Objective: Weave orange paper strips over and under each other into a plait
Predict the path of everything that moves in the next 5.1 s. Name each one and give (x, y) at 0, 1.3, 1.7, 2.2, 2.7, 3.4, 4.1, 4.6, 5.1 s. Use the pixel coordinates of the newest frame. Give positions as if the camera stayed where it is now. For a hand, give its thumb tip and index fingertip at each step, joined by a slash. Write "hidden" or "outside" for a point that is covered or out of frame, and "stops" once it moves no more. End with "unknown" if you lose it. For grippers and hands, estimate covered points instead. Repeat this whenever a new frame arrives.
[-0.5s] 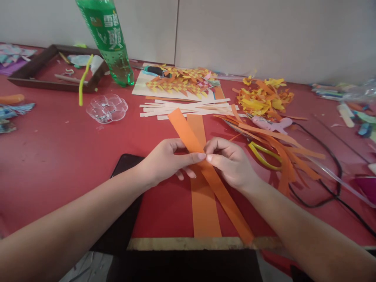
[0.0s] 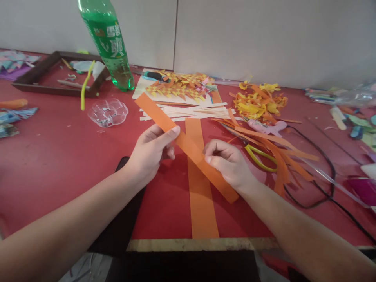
orange paper strip: (188, 146) (224, 184) (220, 181) (229, 181) (231, 187) (230, 182) (215, 199) stops
left hand: (181, 127)/(176, 133) (220, 155)/(204, 156) (202, 140)/(186, 146) (209, 149)/(203, 144) (208, 156)/(203, 134) (203, 143)/(192, 145) (205, 150)/(198, 153) (205, 154)/(198, 157) (203, 153)/(198, 160)
right hand: (205, 158)/(211, 160) (205, 142)/(209, 147) (212, 140)/(213, 153) (208, 143)/(207, 148) (206, 151)/(208, 145) (206, 147)/(208, 142) (203, 151)/(206, 149) (202, 151)/(204, 153) (201, 154)/(206, 157)

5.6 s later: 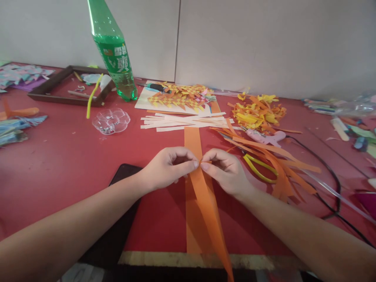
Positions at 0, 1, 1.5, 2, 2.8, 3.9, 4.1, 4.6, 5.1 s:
orange paper strip: (209, 211) (208, 209) (210, 207) (208, 205) (202, 203) (200, 196) (200, 196) (200, 192) (201, 192)
left hand: (201, 162)/(196, 168) (198, 162)/(194, 168) (197, 158)/(193, 165) (199, 159)/(192, 166) (200, 157)/(201, 163) (199, 155)/(197, 157) (197, 154)/(195, 158) (201, 160)/(199, 165) (197, 155)/(199, 157)
right hand: (199, 163)/(204, 167) (199, 163)/(203, 168) (200, 161)/(206, 167) (202, 160)/(206, 165) (204, 157)/(204, 160) (202, 160)/(204, 165) (202, 159)/(206, 165) (205, 155)/(205, 161) (202, 159)/(199, 158)

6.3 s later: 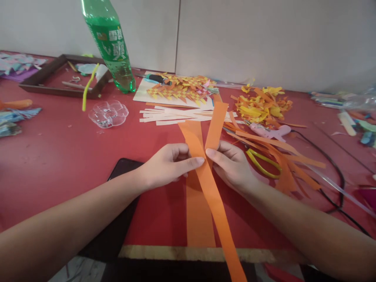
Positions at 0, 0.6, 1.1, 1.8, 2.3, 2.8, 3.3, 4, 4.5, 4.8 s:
orange paper strip: (209, 186) (209, 183) (205, 176) (206, 171) (206, 174) (208, 172) (205, 167) (201, 159) (201, 159) (199, 155)
left hand: (209, 159)/(203, 162) (202, 150)/(201, 150) (207, 159)/(203, 163) (207, 155)/(202, 162) (204, 155)/(204, 158) (206, 161)/(201, 167) (210, 165)/(201, 175) (208, 162)/(205, 165) (210, 163)/(205, 168) (207, 160)/(205, 165)
right hand: (207, 150)/(204, 152) (205, 153)/(202, 156) (209, 149)/(207, 158) (208, 151)/(213, 160) (206, 155)/(201, 156) (208, 158)/(200, 157) (207, 156)/(201, 159) (206, 159)/(209, 168) (209, 154)/(207, 161) (206, 160)/(209, 169)

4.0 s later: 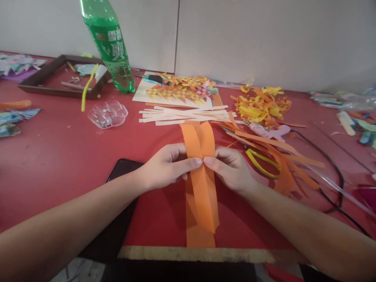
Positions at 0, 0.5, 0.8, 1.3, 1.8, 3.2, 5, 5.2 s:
orange paper strip: (200, 159) (200, 159) (198, 155) (197, 152) (193, 148) (187, 130) (175, 121) (175, 121)
left hand: (207, 162)/(204, 166) (209, 164)/(205, 169) (206, 160)/(205, 166) (209, 168)/(205, 170) (204, 160)/(204, 165) (205, 161)/(204, 169) (195, 144)/(194, 151) (191, 142)/(186, 152)

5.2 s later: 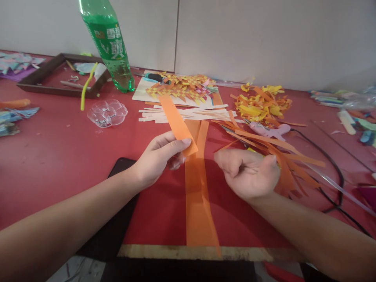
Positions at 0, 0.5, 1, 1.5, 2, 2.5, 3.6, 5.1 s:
orange paper strip: (175, 119) (218, 139) (275, 141) (297, 144) (292, 145) (226, 151) (255, 165) (242, 161)
left hand: (190, 140)/(185, 150) (203, 187)/(191, 194) (205, 180)/(193, 187) (190, 152)/(185, 157) (218, 192)/(207, 183) (191, 168)/(194, 170) (192, 177)/(192, 160) (194, 171)/(191, 168)
right hand: (267, 152)/(239, 182) (216, 156)/(205, 151) (313, 111)/(315, 107) (309, 129)/(331, 124) (345, 123)/(345, 99) (273, 134)/(328, 113) (201, 170)/(193, 168) (198, 169)/(197, 172)

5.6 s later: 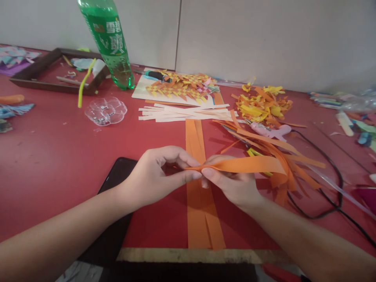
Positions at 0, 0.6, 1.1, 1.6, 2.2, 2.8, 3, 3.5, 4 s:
orange paper strip: (250, 164) (246, 162) (244, 161) (242, 159) (251, 149) (256, 146) (260, 153) (255, 145) (252, 143)
left hand: (199, 174)/(196, 171) (200, 169)/(198, 172) (197, 171)/(200, 178) (198, 167)/(187, 182) (198, 168)/(197, 175) (178, 147)/(176, 159) (199, 168)/(190, 159) (199, 172)/(196, 166) (198, 172)/(197, 169)
right hand: (201, 169)/(201, 177) (203, 165)/(202, 173) (200, 169)/(203, 178) (203, 166)/(204, 173) (205, 164)/(206, 169) (217, 151)/(216, 159) (202, 165)/(205, 174) (203, 166)/(205, 170) (208, 161)/(209, 165)

